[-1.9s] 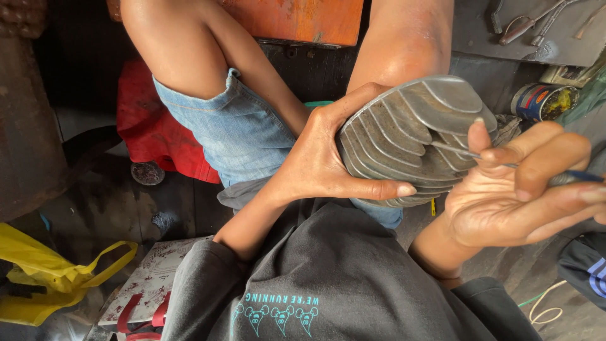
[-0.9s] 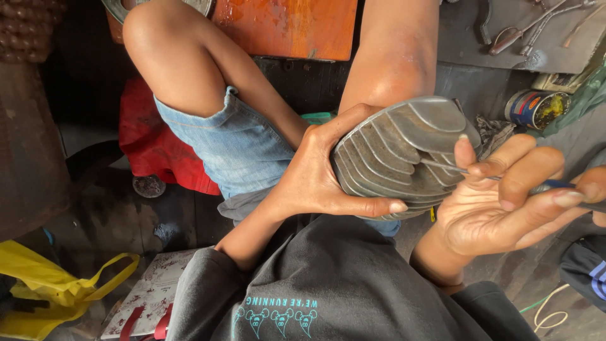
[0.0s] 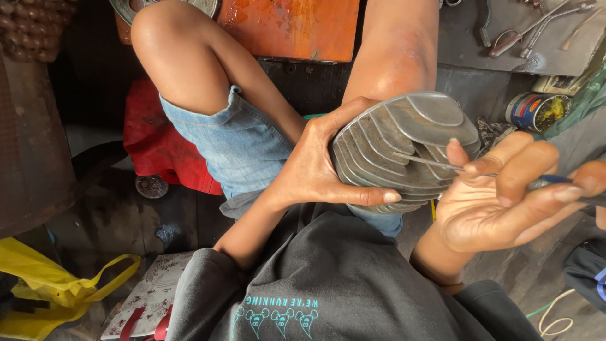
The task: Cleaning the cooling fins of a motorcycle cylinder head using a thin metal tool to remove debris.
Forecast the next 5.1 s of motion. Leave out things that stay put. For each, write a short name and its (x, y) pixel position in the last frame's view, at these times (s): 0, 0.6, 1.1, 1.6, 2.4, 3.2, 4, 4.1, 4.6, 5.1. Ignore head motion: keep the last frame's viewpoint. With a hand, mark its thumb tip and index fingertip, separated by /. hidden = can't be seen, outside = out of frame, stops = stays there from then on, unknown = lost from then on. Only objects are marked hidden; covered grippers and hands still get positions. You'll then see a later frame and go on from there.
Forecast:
finned metal cylinder head: (404, 152) (404, 148) (402, 148) (398, 146) (394, 144) (400, 144) (403, 148) stops
thin blue-handled screwdriver: (507, 178) (504, 179) (508, 162) (500, 171) (493, 172) (496, 175) (498, 179) (502, 173) (504, 178) (503, 177)
left hand: (390, 201)/(396, 124) (389, 194)/(394, 119) (386, 194)/(393, 118) (381, 188)/(389, 114) (374, 183)/(384, 114) (380, 187)/(389, 115) (383, 193)/(393, 118) stops
right hand: (554, 204)/(585, 169) (536, 211)/(604, 187) (564, 182)/(547, 168) (533, 195)/(584, 175) (510, 194)/(551, 183) (523, 199)/(580, 184) (528, 204)/(586, 186) (539, 204)/(586, 181) (541, 206)/(574, 172) (546, 207)/(581, 172)

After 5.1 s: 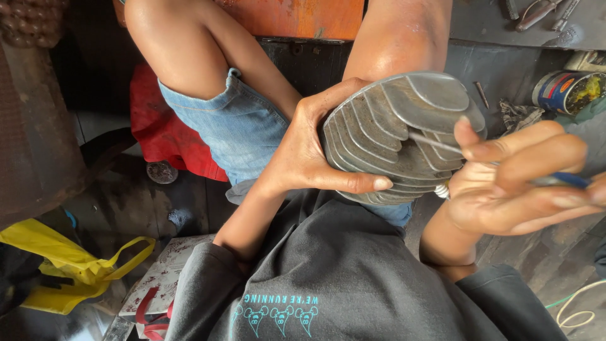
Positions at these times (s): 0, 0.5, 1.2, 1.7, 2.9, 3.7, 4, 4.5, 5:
finned metal cylinder head: (402, 137) (401, 134) (406, 134) (410, 131) (403, 136) (397, 141) (393, 140) (382, 141) (390, 135)
thin blue-handled screwdriver: (516, 168) (518, 156) (514, 172) (511, 212) (469, 203) (433, 213) (444, 202) (466, 183) (483, 198)
left hand: (381, 186)/(390, 105) (384, 183)/(388, 104) (391, 183)/(394, 103) (409, 179)/(397, 106) (410, 180)/(392, 111) (409, 187)/(387, 120) (405, 187)/(384, 120) (391, 182)/(370, 127) (403, 180)/(381, 111)
right hand: (566, 202)/outside (564, 191)/outside (562, 209)/(577, 172) (523, 295)/(566, 196) (483, 249)/(517, 242) (433, 259)/(460, 224) (431, 237)/(461, 234) (471, 221)/(487, 164) (487, 237)/(497, 192)

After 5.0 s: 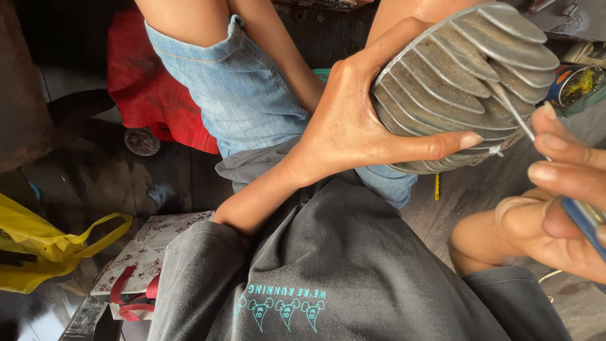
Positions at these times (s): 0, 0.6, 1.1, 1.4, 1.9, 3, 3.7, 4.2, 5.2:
finned metal cylinder head: (462, 86) (463, 87) (469, 81) (470, 83) (472, 75) (468, 75) (469, 70) (469, 70) (476, 72)
thin blue-handled screwdriver: (554, 170) (543, 170) (535, 158) (568, 136) (552, 168) (588, 125) (584, 137) (567, 150) (584, 130)
left hand: (465, 145)/(457, 53) (471, 147)/(456, 46) (463, 144)/(461, 47) (462, 146)/(455, 52) (460, 144)/(461, 44) (460, 145)/(459, 37) (471, 119)/(465, 34) (476, 116)/(464, 30) (480, 121)/(470, 30)
right hand: (562, 214)/(567, 165) (520, 174)/(591, 212) (530, 187)/(593, 177) outside/(595, 111) (588, 218)/outside outside/(604, 102) outside outside outside/(594, 127)

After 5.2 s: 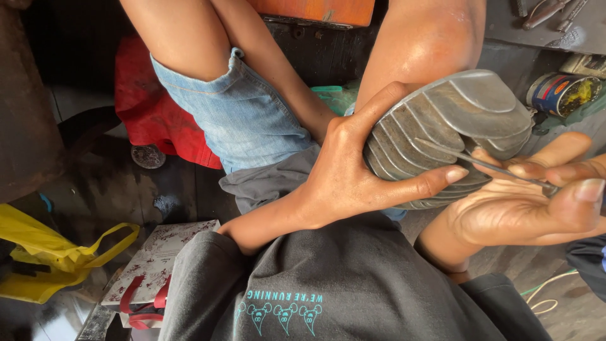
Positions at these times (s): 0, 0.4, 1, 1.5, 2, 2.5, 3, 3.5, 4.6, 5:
thin blue-handled screwdriver: (544, 186) (538, 191) (533, 190) (527, 192) (537, 189) (553, 179) (552, 188) (538, 196) (551, 192) (559, 185)
right hand: (602, 187)/(555, 181) (585, 193)/(541, 178) (577, 191)/(554, 173) (565, 191)/(589, 180) (588, 188)/(552, 184) outside/(569, 173) (605, 193)/(570, 174) (583, 202)/(540, 174) (601, 206)/(561, 180) outside/(566, 168)

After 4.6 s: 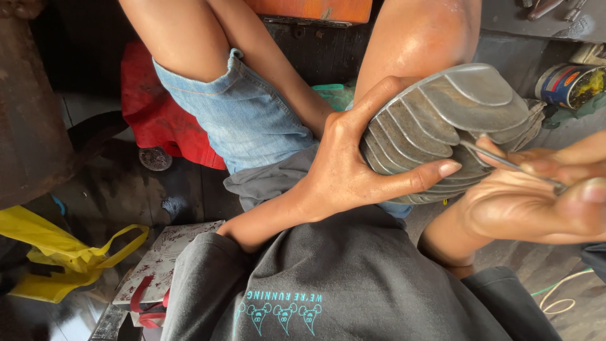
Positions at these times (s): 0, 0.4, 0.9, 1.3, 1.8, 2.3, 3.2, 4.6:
finned metal cylinder head: (443, 132) (445, 133) (443, 131) (445, 132) (446, 135) (441, 131) (444, 131) (531, 145)
thin blue-handled screwdriver: (555, 186) (563, 179) (548, 187) (550, 194) (573, 176) (571, 174) (573, 163) hidden
left hand: (448, 172)/(436, 92) (450, 174)/(434, 97) (449, 169)/(435, 96) (447, 172)/(436, 96) (449, 177)/(437, 101) (445, 169)/(432, 96) (453, 169)/(437, 96) (527, 173)/(524, 118)
right hand: outside/(566, 174) outside/(571, 161) (594, 196)/(576, 171) (595, 213)/(582, 181) outside/(579, 161) outside/(565, 160) outside/(584, 148) outside

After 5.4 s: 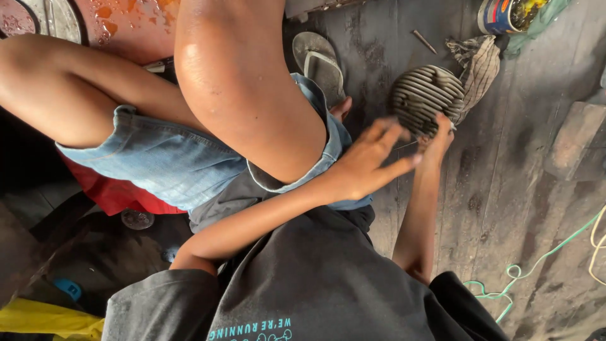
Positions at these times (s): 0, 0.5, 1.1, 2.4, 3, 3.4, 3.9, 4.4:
finned metal cylinder head: (427, 99) (403, 81) (409, 92) (469, 114) (310, 164) (249, 163) (246, 159) (264, 146)
thin blue-handled screwdriver: hidden hidden hidden hidden (402, 157) (415, 137) (504, 146) (460, 204)
left hand: (412, 162)/(405, 139) (404, 165)/(398, 146) (402, 170)/(392, 151) (325, 237)/(313, 115) (294, 241)/(270, 174) (255, 215)/(230, 177) (237, 216)/(222, 162) (266, 203)/(243, 144)
right hand: (442, 116)/(434, 113) (405, 90)/(421, 92) (408, 98)/(426, 99) (535, 148)/(525, 104) (381, 198)/(394, 130) (408, 151)/(412, 77) (605, 186)/(562, 133) (539, 299)/(530, 209)

